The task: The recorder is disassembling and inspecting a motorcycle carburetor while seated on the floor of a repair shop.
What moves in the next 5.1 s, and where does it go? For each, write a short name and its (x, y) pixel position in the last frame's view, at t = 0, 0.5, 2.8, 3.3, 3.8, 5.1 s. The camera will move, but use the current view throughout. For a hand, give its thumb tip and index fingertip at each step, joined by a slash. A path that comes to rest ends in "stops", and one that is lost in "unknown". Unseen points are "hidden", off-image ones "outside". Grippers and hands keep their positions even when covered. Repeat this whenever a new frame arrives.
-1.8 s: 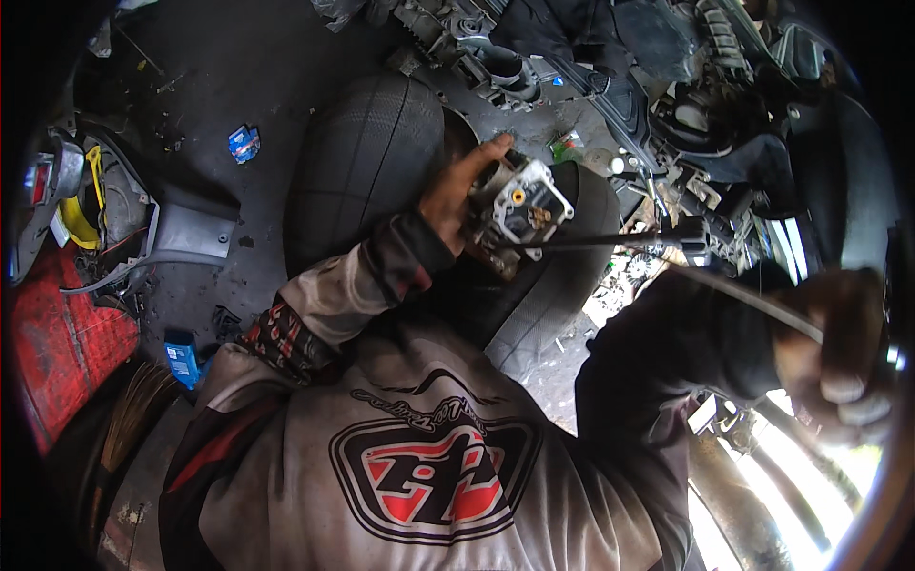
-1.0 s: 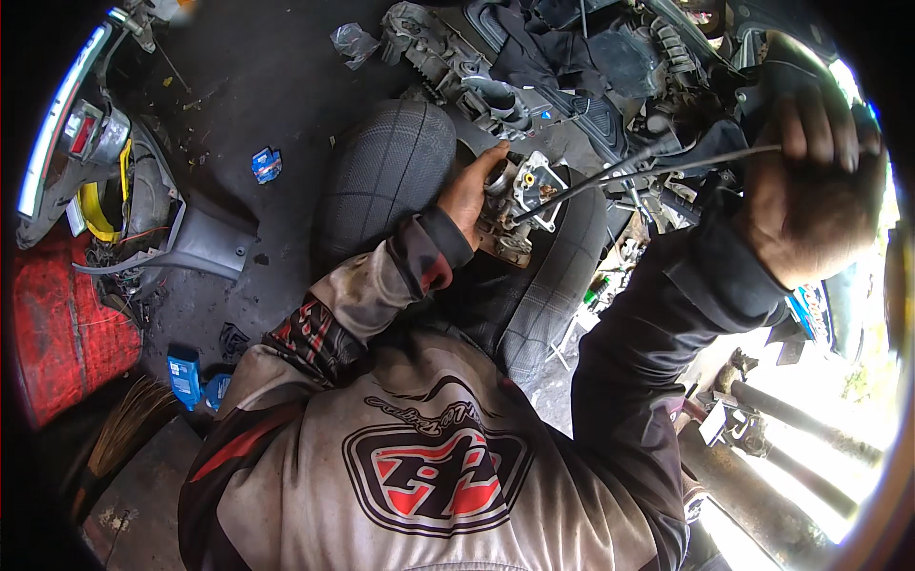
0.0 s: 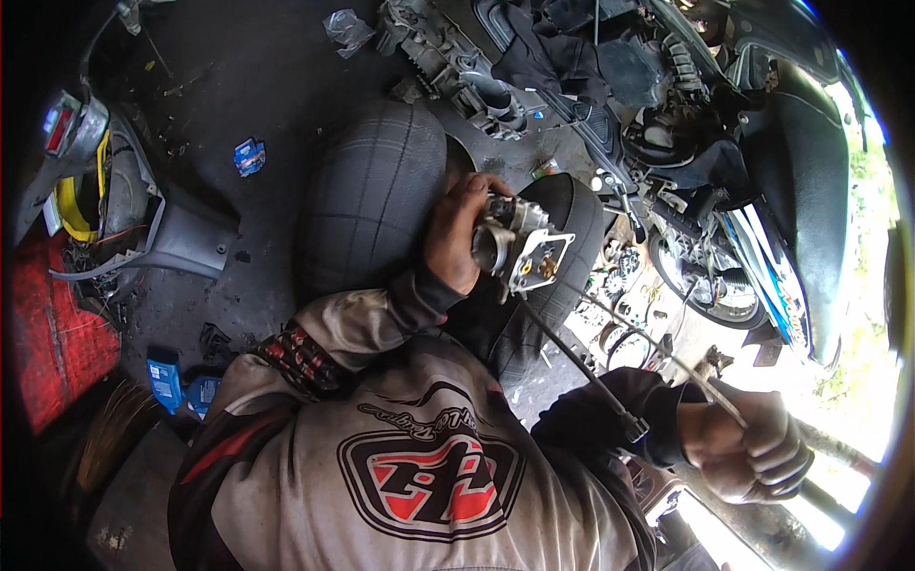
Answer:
silver carburetor with black cable: (515, 243) (490, 236) (512, 222) (508, 217) (501, 215) (507, 232)
long screwdriver with yellow handle: (686, 371) (678, 346) hidden hidden (642, 163) (705, 201)
left hand: (476, 181)/(508, 198) (420, 214)/(450, 169) (492, 167)/(526, 187) (487, 162)/(520, 182) (483, 162)/(516, 180) (492, 173)/(524, 195)
right hand: (798, 487)/(768, 486) (791, 424)/(766, 429) unknown

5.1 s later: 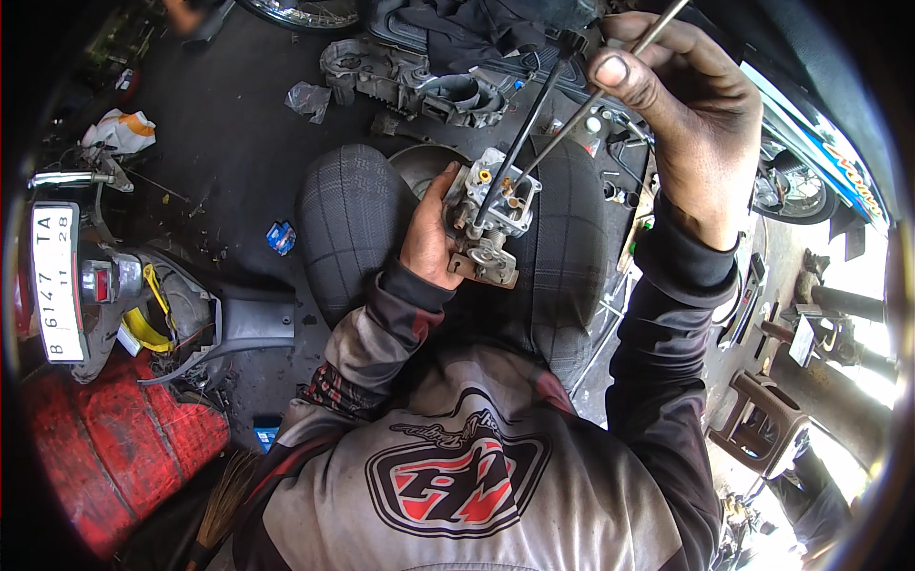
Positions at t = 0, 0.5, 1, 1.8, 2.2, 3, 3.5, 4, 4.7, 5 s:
silver carburetor with black cable: (489, 217) (490, 214) (489, 214) (489, 213) (493, 214) (505, 215) (515, 212) (521, 214) (513, 215) (511, 215)
long screwdriver with yellow handle: (618, 71) (642, 77) (644, 78) (663, 89) (677, 87) (625, 136) (641, 136) (651, 138) (642, 140) (622, 152)
left hand: (445, 169)/(489, 173) (448, 169)/(490, 175) (444, 171)/(487, 175) (446, 172)/(489, 175) (446, 170)/(489, 173) (451, 189)/(494, 188) (460, 189)/(502, 187) (465, 189)/(506, 191) (463, 201)/(486, 193) (461, 200)/(484, 191)
right hand: (596, 54)/(608, 26) (644, 89)/(627, 45) (630, 93)/(650, 66) (634, 113)/(655, 80) (684, 100)/(667, 43) (563, 187)/(607, 199) (588, 177)/(617, 188) (594, 173)/(623, 186) (582, 178)/(618, 193) (564, 193)/(609, 201)

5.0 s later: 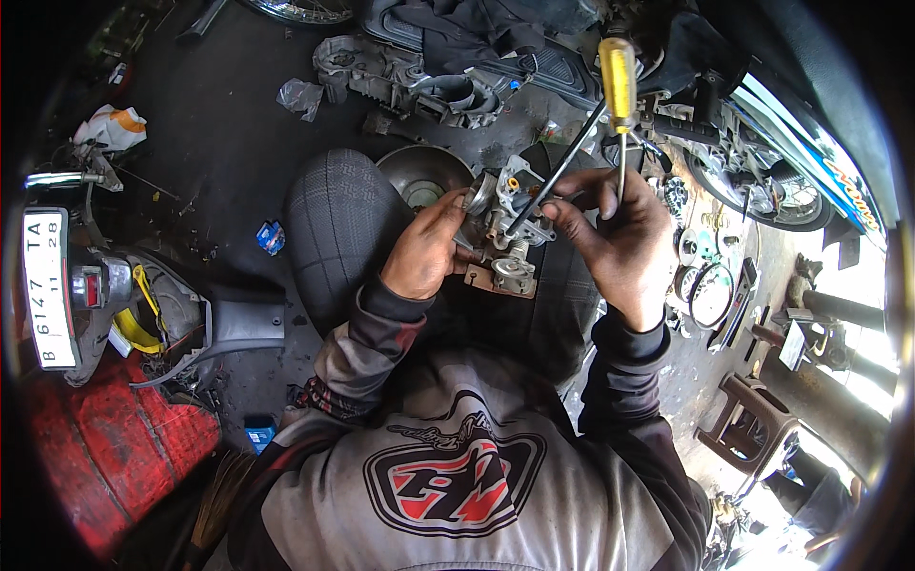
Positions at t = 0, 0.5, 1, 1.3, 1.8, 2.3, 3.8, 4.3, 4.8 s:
silver carburetor with black cable: (505, 221) (504, 222) (498, 229) (498, 228) (494, 233) (510, 224) (219, 169) (222, 179) (224, 171)
long screwdriver with yellow handle: (622, 164) (606, 159) (682, 188) (709, 200) (708, 214) (719, 210) hidden hidden hidden
small brass jet: hidden hidden (589, 203) (622, 213) (634, 227) (661, 215) hidden hidden hidden
left hand: (455, 206)/(478, 196) (454, 206)/(475, 193) (453, 206)/(485, 193) (455, 203)/(491, 194) (447, 194)/(483, 199) (475, 189)/(508, 192) (160, 193)/(209, 139) (160, 198)/(207, 146) (163, 189)/(214, 143)
right hand: (561, 203)/(606, 214) (549, 205)/(593, 215) (616, 203)/(663, 212) (652, 220)/(687, 225) (658, 226)/(683, 238) (683, 206)/(697, 216) unknown

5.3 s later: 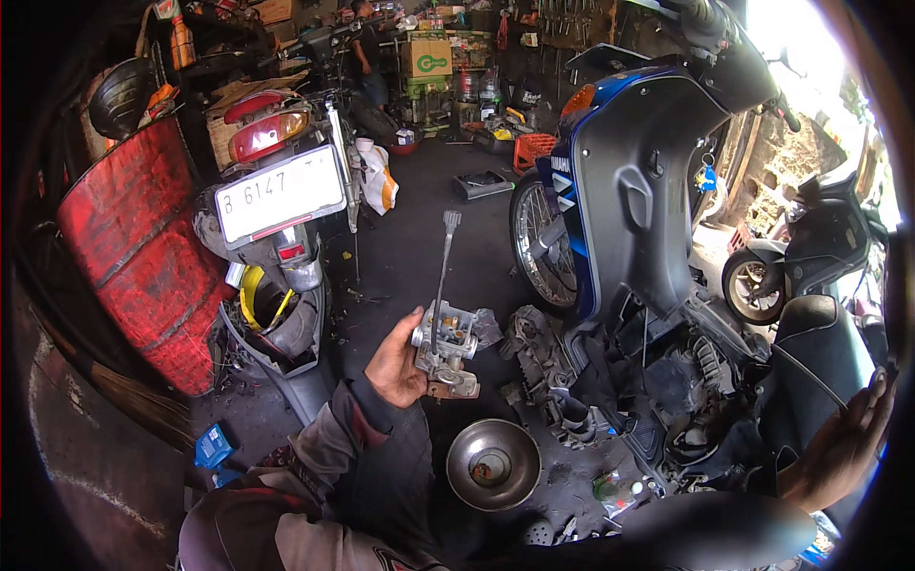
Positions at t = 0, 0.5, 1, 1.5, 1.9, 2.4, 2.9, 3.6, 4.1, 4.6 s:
long screwdriver with yellow handle: (833, 398) (831, 402) (828, 400) (799, 363) (720, 313) (721, 318) stops
small brass jet: hidden hidden hidden hidden (665, 265) (665, 275) (669, 276) stops

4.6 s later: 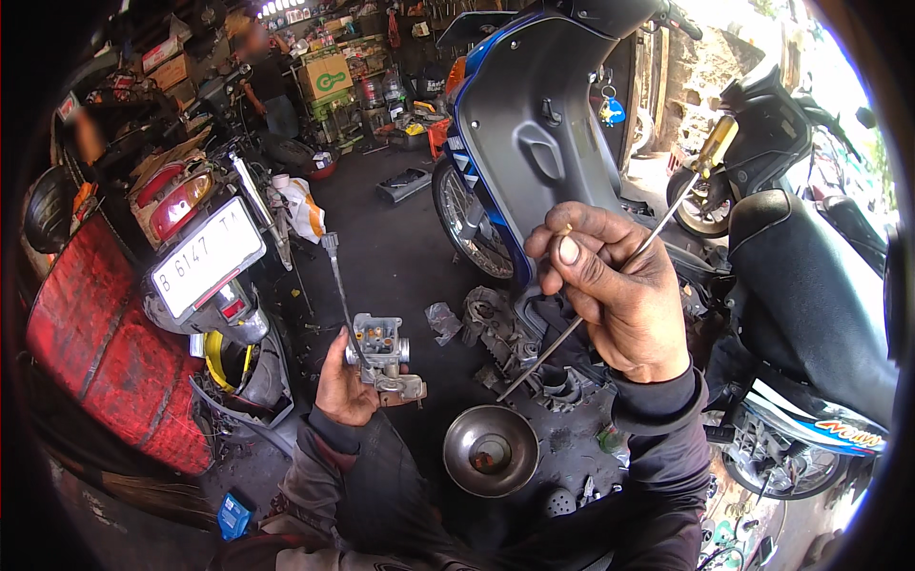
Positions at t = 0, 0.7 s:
right hand: (566, 243)/(545, 215) (566, 220)/(548, 199)

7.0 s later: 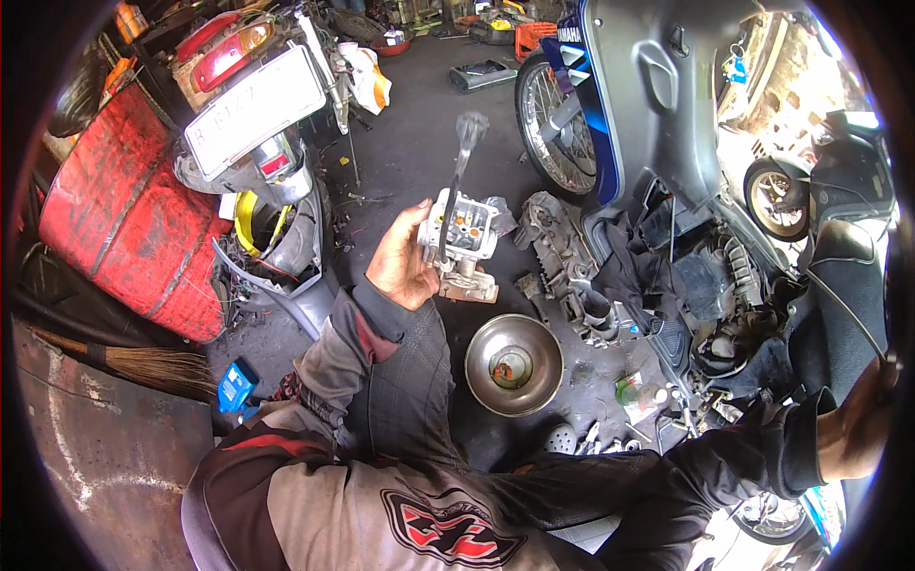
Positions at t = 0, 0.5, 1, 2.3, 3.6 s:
silver carburetor with black cable: (460, 241) (455, 243) (471, 237) (419, 237) (536, 265)
long screwdriver with yellow handle: hidden hidden (805, 387) (570, 384) (598, 335)
left hand: (418, 202)/(466, 211) (413, 202)/(462, 213) (427, 199)/(479, 209) (360, 214)/(426, 203) (517, 210)/(573, 232)

